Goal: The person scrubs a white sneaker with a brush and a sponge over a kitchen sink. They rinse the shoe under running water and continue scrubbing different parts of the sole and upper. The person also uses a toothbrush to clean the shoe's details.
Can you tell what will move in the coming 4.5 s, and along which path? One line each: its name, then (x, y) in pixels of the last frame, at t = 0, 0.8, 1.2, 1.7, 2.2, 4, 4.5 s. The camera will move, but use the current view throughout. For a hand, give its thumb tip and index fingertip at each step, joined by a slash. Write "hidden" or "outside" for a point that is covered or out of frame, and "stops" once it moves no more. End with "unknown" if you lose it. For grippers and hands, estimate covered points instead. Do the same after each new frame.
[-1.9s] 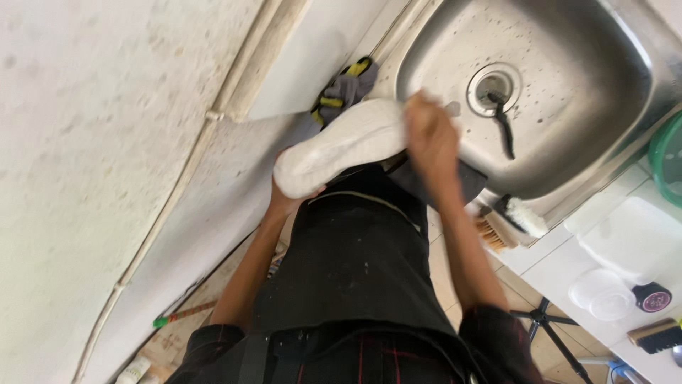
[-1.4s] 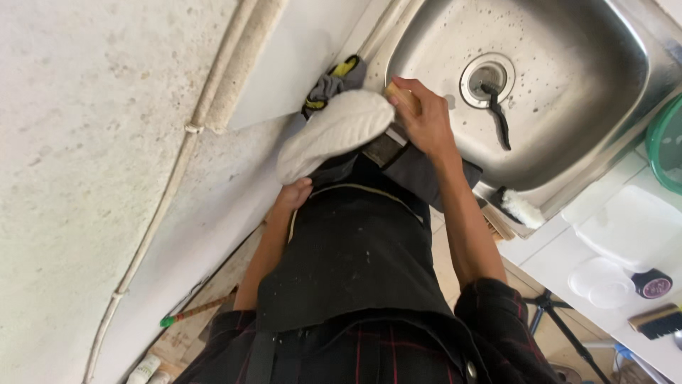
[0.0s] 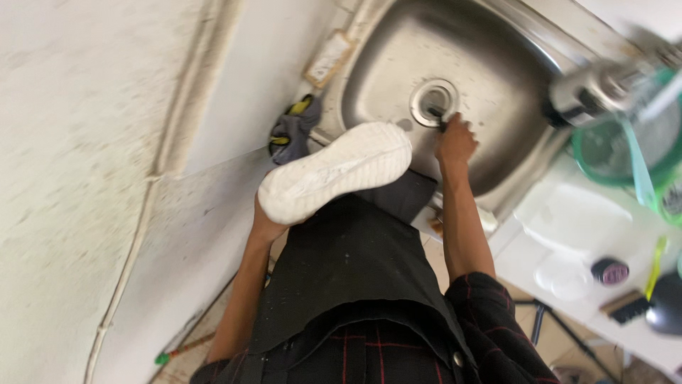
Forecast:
black and red sneaker with white sole: (335, 173) (474, 170) (480, 169) (351, 196) (339, 210) (319, 208) (321, 210)
slim black-handled brush: (441, 119) (610, 156) (632, 141) (407, 191) (397, 186) (373, 180) (373, 162)
left hand: (311, 213)/(292, 170) (437, 197)/(480, 154) (443, 196)/(483, 152) (357, 229)/(359, 169) (344, 230)/(341, 188) (330, 235)/(326, 190) (323, 234)/(320, 195)
right hand: (439, 135)/(461, 112) (583, 174)/(591, 167) (598, 162)/(602, 156) (387, 176)/(400, 194) (356, 188)/(372, 205) (348, 186)/(367, 195) (347, 168)/(359, 185)

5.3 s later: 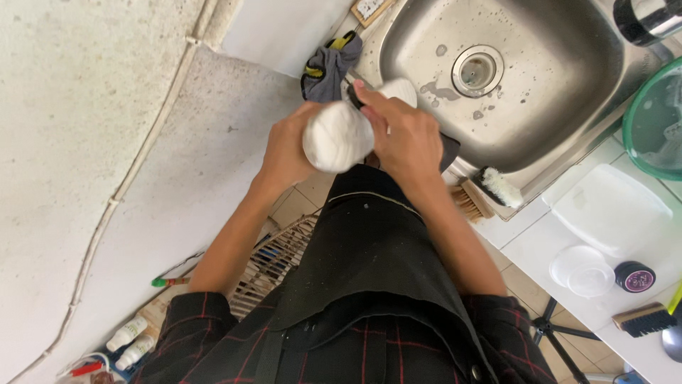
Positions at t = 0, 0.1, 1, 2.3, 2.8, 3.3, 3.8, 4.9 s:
black and red sneaker with white sole: (350, 130) (353, 125) (351, 123) (338, 123) (338, 125) (335, 125) (338, 123) (338, 120)
slim black-handled brush: (364, 105) (364, 150) (377, 139) (370, 149) (381, 118) (378, 131) (390, 123) (402, 111)
left hand: (348, 161)/(337, 114) (339, 159)/(327, 114) (324, 158)/(327, 116) (316, 151)/(315, 114) (314, 149)/(315, 116) (312, 150)/(310, 116) (311, 149)/(307, 120) (308, 144)/(306, 120)
right hand: (367, 123)/(367, 114) (362, 146)/(364, 148) (365, 152)/(366, 144) (375, 162)/(372, 156) (379, 131)/(375, 117) (379, 136)/(373, 119) (386, 133)/(382, 122) (393, 118)/(396, 118)

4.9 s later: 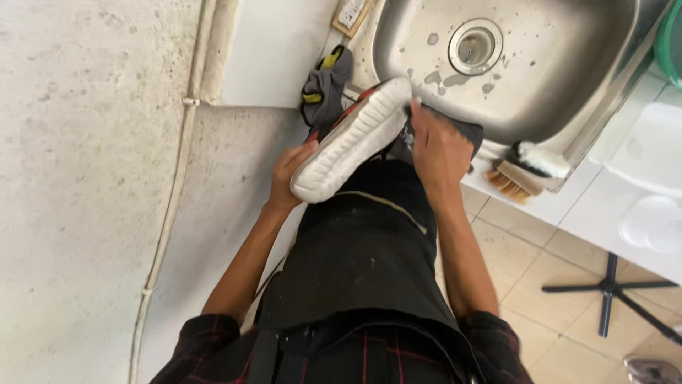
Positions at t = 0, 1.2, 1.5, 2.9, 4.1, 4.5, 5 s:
slim black-handled brush: (418, 112) (422, 93) (433, 93) (374, 173) (380, 166) (388, 171) (390, 151)
left hand: (326, 173)/(318, 149) (316, 167)/(317, 150) (316, 166)/(317, 148) (343, 200)/(323, 150) (352, 205)/(331, 153) stops
right hand: (410, 123)/(412, 122) (423, 92)/(419, 95) (429, 94)/(425, 82) (372, 153)/(379, 168) (381, 148)/(401, 150) (386, 152)/(386, 177) (388, 142)/(387, 162)

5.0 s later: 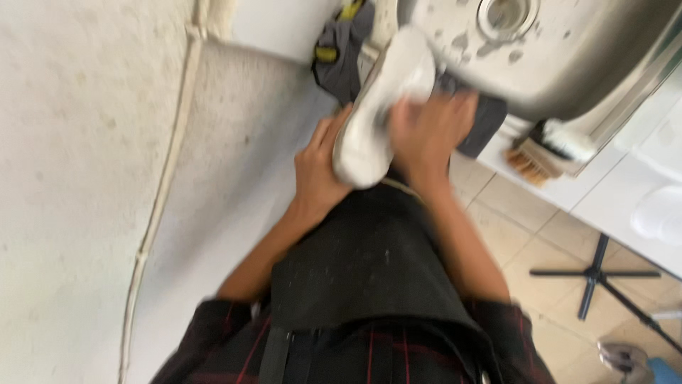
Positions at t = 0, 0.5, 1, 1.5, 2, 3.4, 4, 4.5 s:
black and red sneaker with white sole: (379, 107) (378, 117) (385, 111) (383, 113) (382, 118) (355, 118) (358, 126) (355, 145)
slim black-handled brush: (410, 115) (440, 104) (417, 135) (404, 172) (405, 176) (378, 176) (393, 155) (428, 109)
left hand: (369, 171)/(352, 114) (371, 178)/(355, 118) (370, 175)/(360, 120) (367, 171)/(357, 114) (370, 170)/(357, 117) (348, 169)/(323, 126) (356, 184)/(326, 141) (348, 200)/(322, 152)
right hand: (409, 105)/(406, 128) (405, 106)/(414, 121) (400, 126)/(403, 150) (390, 151)/(394, 177) (386, 158)/(396, 183) (375, 143)/(386, 167) (389, 134)/(398, 151) (411, 108)/(419, 128)

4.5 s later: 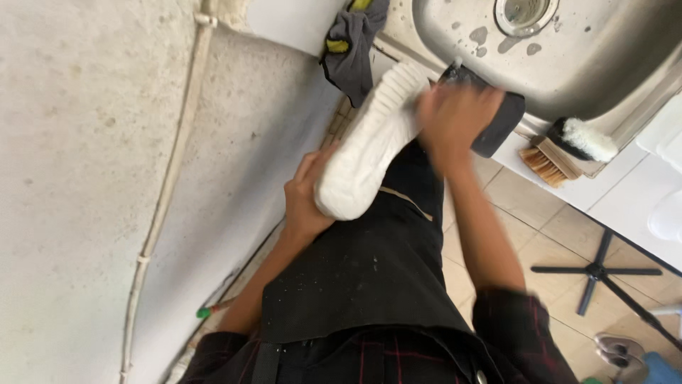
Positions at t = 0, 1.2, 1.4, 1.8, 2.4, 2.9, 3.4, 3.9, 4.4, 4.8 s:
black and red sneaker with white sole: (371, 141) (365, 127) (361, 130) (368, 135) (356, 128) (356, 120) (365, 137) (373, 145) stops
slim black-handled brush: (448, 105) (449, 106) (439, 121) (466, 87) (439, 127) (467, 82) (466, 69) (413, 137) (482, 81) (476, 71)
left hand: (361, 199)/(335, 148) (358, 185)/(327, 151) (354, 189)/(322, 151) (347, 198)/(322, 144) (344, 181)/(322, 135) (352, 161)/(331, 118) (348, 176)/(326, 136) (351, 182)/(345, 149) (347, 180)/(345, 153) (338, 172)/(339, 152)
right hand: (429, 103)/(437, 125) (430, 106)/(436, 122) (430, 112)/(429, 127) (454, 78)/(448, 103) (432, 112)/(427, 130) (452, 83)/(443, 104) (449, 67)/(440, 88) (412, 112)/(424, 132) (450, 76)/(445, 99) (446, 70)/(439, 101)

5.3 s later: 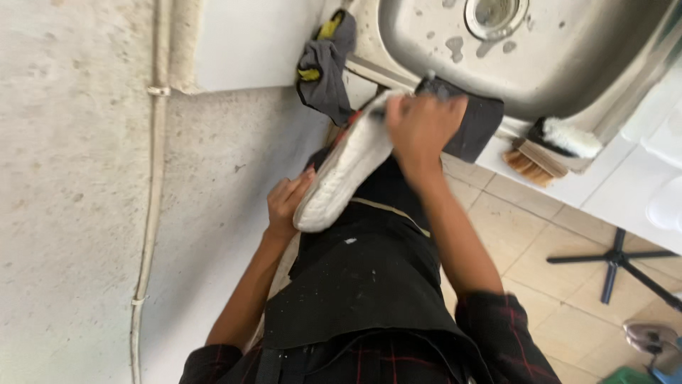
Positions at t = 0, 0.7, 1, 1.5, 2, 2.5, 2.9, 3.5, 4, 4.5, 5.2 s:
black and red sneaker with white sole: (346, 162) (347, 154) (347, 156) (338, 148) (443, 60) (535, 25) (557, 3) outside outside outside outside
slim black-handled brush: (421, 109) (457, 82) (453, 82) (463, 72) (530, 73) outside stops
left hand: (313, 194)/(312, 181) (310, 174)/(314, 170) (309, 168)/(318, 173) (308, 176)/(301, 149) (392, 133)/(409, 47) (488, 81)/outside (517, 63)/outside (472, 25)/outside (485, 18)/outside (475, 20)/outside (470, 24)/outside
right hand: (403, 102)/(402, 132) (436, 81)/(441, 101) (431, 85)/(442, 104) (442, 70)/(452, 94) (491, 88)/(498, 67) outside outside outside outside outside outside

